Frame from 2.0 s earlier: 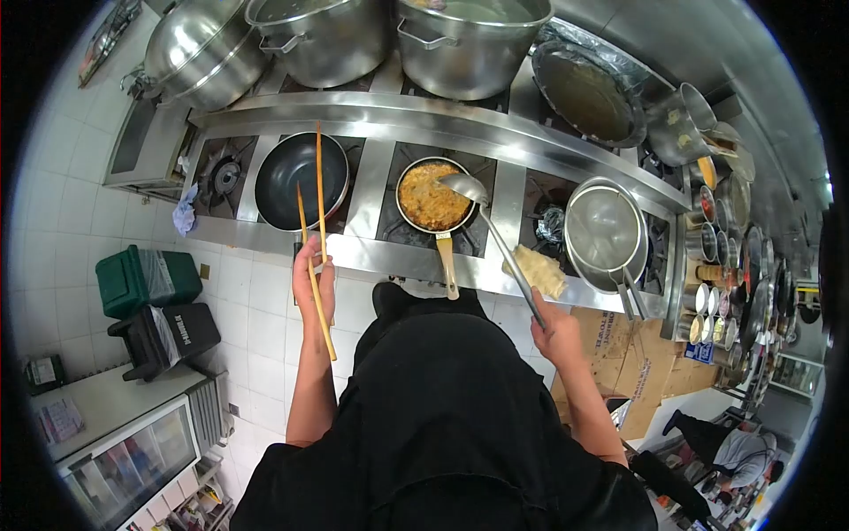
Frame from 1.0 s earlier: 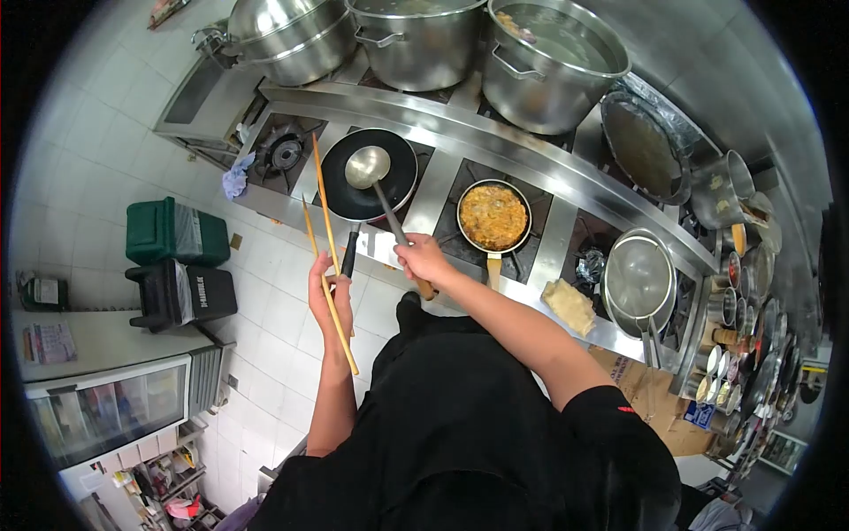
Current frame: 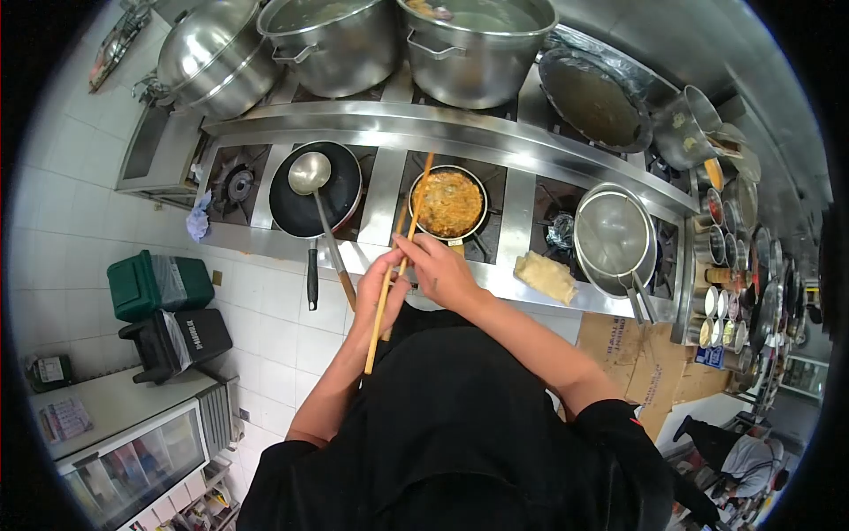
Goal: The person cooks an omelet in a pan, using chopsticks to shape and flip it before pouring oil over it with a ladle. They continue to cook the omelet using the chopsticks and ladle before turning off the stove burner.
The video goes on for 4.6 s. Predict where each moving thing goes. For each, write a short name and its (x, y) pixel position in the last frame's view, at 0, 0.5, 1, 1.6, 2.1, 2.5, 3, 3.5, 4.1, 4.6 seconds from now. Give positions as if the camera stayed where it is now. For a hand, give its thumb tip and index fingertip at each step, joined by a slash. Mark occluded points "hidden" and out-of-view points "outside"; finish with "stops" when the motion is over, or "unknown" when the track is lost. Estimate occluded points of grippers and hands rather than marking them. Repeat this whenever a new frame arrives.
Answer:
long wooden chopstick: (385, 285) (373, 278) (377, 248) (391, 252) (397, 251) (398, 247) (398, 245) (393, 240) (389, 240) (385, 242)
long wooden chopstick: (409, 242) (545, 251) (532, 253) (524, 245) (524, 241) (521, 235) (519, 232) (516, 221) (498, 220) (491, 213)
left hand: (405, 278)/(403, 251) (395, 246)/(406, 239) (413, 227)/(415, 225) (412, 235)/(415, 232) (419, 236)/(419, 234) (416, 229)/(417, 226) (419, 225)/(419, 223) (413, 218)/(415, 218) (408, 217)/(407, 218) (400, 222)/(400, 220)
right hand: (418, 265)/(400, 237) (531, 232)/(520, 231) (508, 238)/(504, 237) (509, 232)/(503, 232) (511, 231)/(505, 230) (510, 225)/(505, 223) (504, 220)/(501, 219) (499, 209)/(493, 210) (485, 210)/(482, 210) (479, 205)/(475, 205)

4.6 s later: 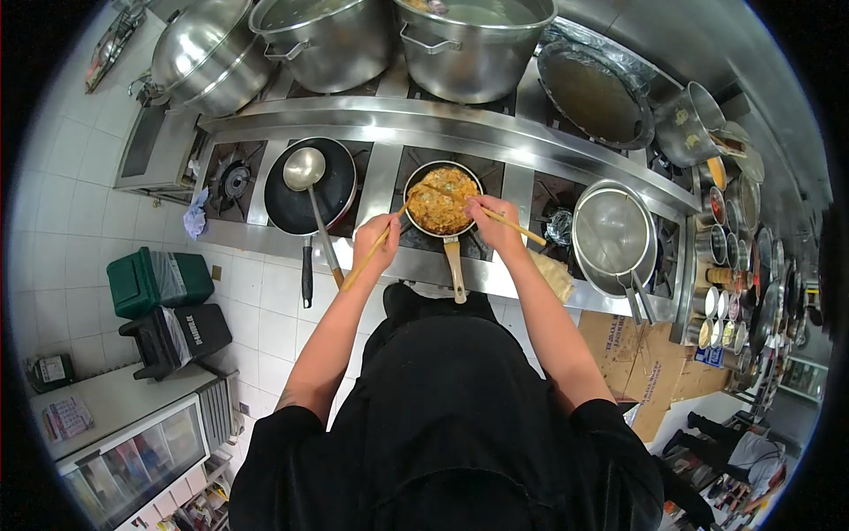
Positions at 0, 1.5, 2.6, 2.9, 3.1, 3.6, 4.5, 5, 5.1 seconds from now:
long wooden chopstick: (378, 240) (403, 229) (416, 244) (417, 244) (420, 232) (418, 249) (422, 261) (415, 267) (413, 264)
long wooden chopstick: (486, 211) (512, 218) (528, 230) (527, 229) (519, 225) (533, 238) (527, 249) (531, 249) (532, 254)
left hand: (393, 220)/(394, 217) (421, 209)/(421, 203) (439, 219)/(440, 212) (441, 218)/(442, 212) (437, 213)/(437, 208) (444, 222)/(446, 215) (444, 239)/(445, 233) stops
right hand: (473, 202)/(470, 203) (492, 203)/(490, 200) (516, 217)/(513, 213) (511, 213)/(508, 208) (503, 211)/(502, 207) (521, 222)/(518, 217) (514, 234)/(514, 231) stops

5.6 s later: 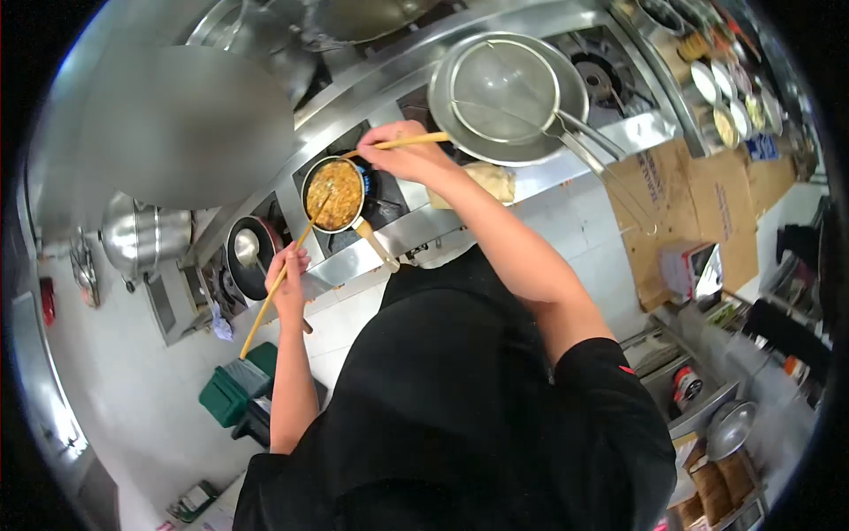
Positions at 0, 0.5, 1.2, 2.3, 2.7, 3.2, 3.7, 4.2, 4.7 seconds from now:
long wooden chopstick: (283, 272) (280, 287) (249, 333) (272, 301) (287, 279) (291, 282) (301, 264) (287, 279) (277, 285)
long wooden chopstick: (393, 143) (454, 155) (372, 249) (351, 155) (378, 189) (383, 171) (371, 171) (360, 184) (343, 190)
left hand: (290, 254)/(295, 244) (289, 259)/(290, 250) (249, 316)/(253, 304) (273, 272)/(278, 263) (290, 254)/(299, 250) (298, 253)/(305, 249) (305, 243)/(310, 238) (287, 253)/(292, 250) (276, 258)/(280, 257)
right hand: (364, 151)/(365, 151) (416, 144)/(418, 151) (379, 258)/(390, 251) (318, 158)/(335, 170) (350, 197)/(357, 197) (358, 178)/(364, 180) (350, 178)/(358, 176) (327, 197)/(334, 194) (321, 197)/(330, 194)

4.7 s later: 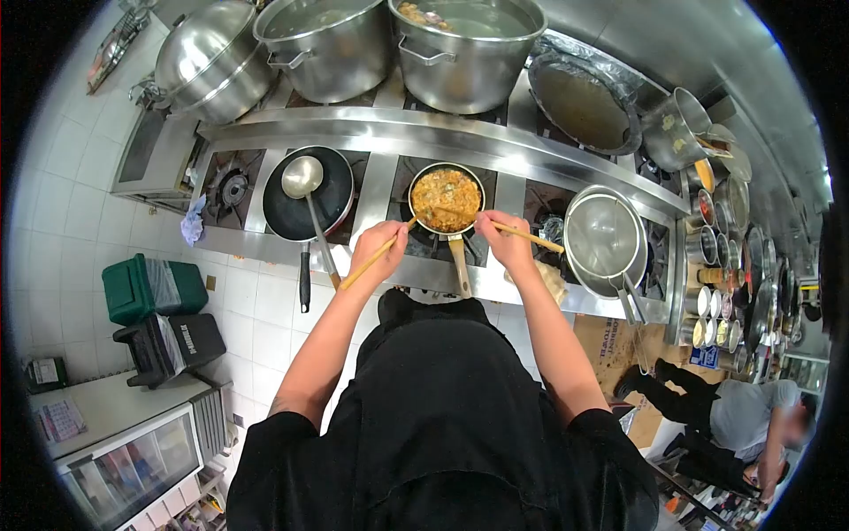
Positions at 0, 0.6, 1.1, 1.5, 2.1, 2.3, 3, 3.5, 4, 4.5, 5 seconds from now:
long wooden chopstick: (379, 252) (386, 247) (396, 276) (427, 263) (446, 273) (424, 274) (257, 301) (233, 305) (248, 301) (260, 274) (263, 276)
long wooden chopstick: (501, 227) (483, 216) (481, 266) (431, 274) (446, 273) (426, 245) (266, 284) (246, 290) (259, 278) (272, 256) (274, 255)
left hand: (405, 230)/(404, 230) (405, 225)/(404, 223) (419, 237)/(419, 227) (443, 250)/(447, 230) (454, 256)/(450, 233) (427, 265)/(416, 238) (262, 311)/(255, 283) (242, 322)/(234, 295) (254, 311)/(246, 283) (268, 292)/(261, 264) (272, 292)/(262, 261)
right hand: (481, 216)/(481, 218) (464, 205)/(464, 204) (467, 237)/(468, 225) (455, 247)/(452, 213) (456, 248)/(454, 228) (457, 262)/(459, 243) (461, 274)/(459, 277) (453, 277)/(450, 278) (460, 286)/(456, 281) (474, 278)/(472, 267) (467, 287)/(464, 275)

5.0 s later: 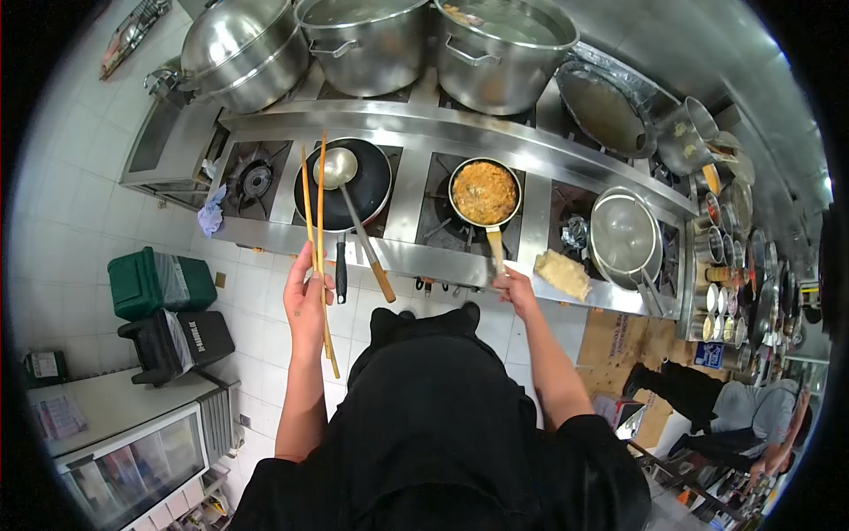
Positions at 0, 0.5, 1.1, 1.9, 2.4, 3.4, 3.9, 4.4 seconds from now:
long wooden chopstick: (313, 259) (318, 261) (315, 260) (317, 259) (316, 262) (330, 215) (333, 225) (333, 225)
long wooden chopstick: (321, 239) (326, 244) (323, 242) (325, 246) (321, 256) (337, 215) (335, 222) (335, 222)
small frying pan with omelet: (484, 194) (480, 195) (467, 194) (474, 198) stops
wire mesh strainer: (624, 234) (624, 234) (624, 234) (624, 234) (624, 234) (624, 234) (624, 234) (642, 241)
left hand: (320, 276)/(309, 244) (323, 276)/(314, 246) (320, 278)/(312, 247) (321, 282)/(312, 249) (322, 267)/(313, 243) (332, 232)/(327, 207) (483, 284)/(477, 282) (479, 257)/(481, 258)
right hand: (501, 280)/(497, 269) (499, 277)/(494, 268) (504, 274)/(501, 270) (506, 287)/(496, 289) (515, 381)/(513, 386) (551, 365)/(551, 364) (647, 327)/(652, 314) (628, 346)/(637, 334)

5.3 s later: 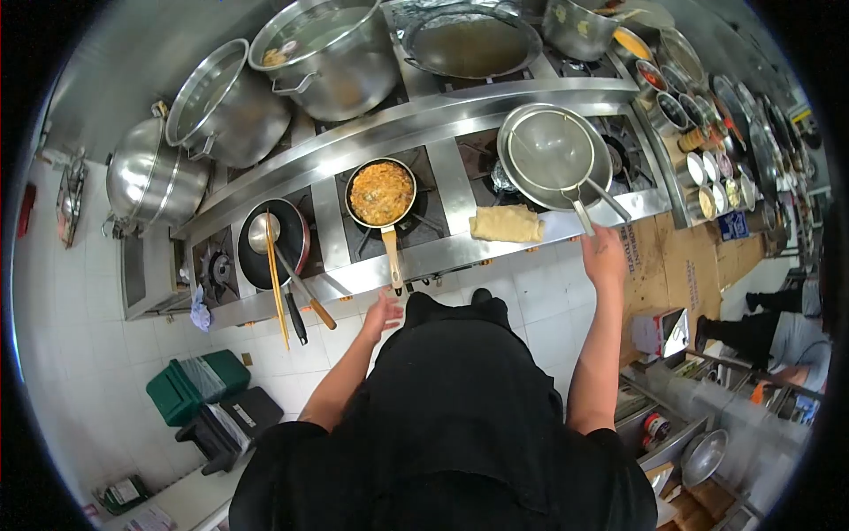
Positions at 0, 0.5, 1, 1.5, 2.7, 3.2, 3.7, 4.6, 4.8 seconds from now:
small frying pan with omelet: (381, 194) (381, 194) (383, 194) (385, 193) (380, 193) (382, 196) (399, 179) (435, 8) (458, 5)
wire mesh strainer: (550, 149) (553, 151) (553, 151) (553, 151) (553, 147) (606, 116) (405, 163) (461, 12) (474, 13)
left hand: (381, 290)/(398, 302) (388, 317)/(385, 327) (383, 283)/(388, 286) (388, 276)/(391, 277) (392, 246)/(403, 249) (393, 248)/(400, 260) (415, 249)/(415, 259) (458, 48)/(447, 61) (477, 39)/(458, 43)
right hand: (586, 235)/(596, 225) (501, 313)/(501, 304) (526, 313)/(529, 307) (535, 313)/(538, 307) (584, 252)/(592, 229) (614, 250)/(618, 232) (514, 276)/(507, 252) (506, 91)/(501, 78) (503, 88)/(497, 77)

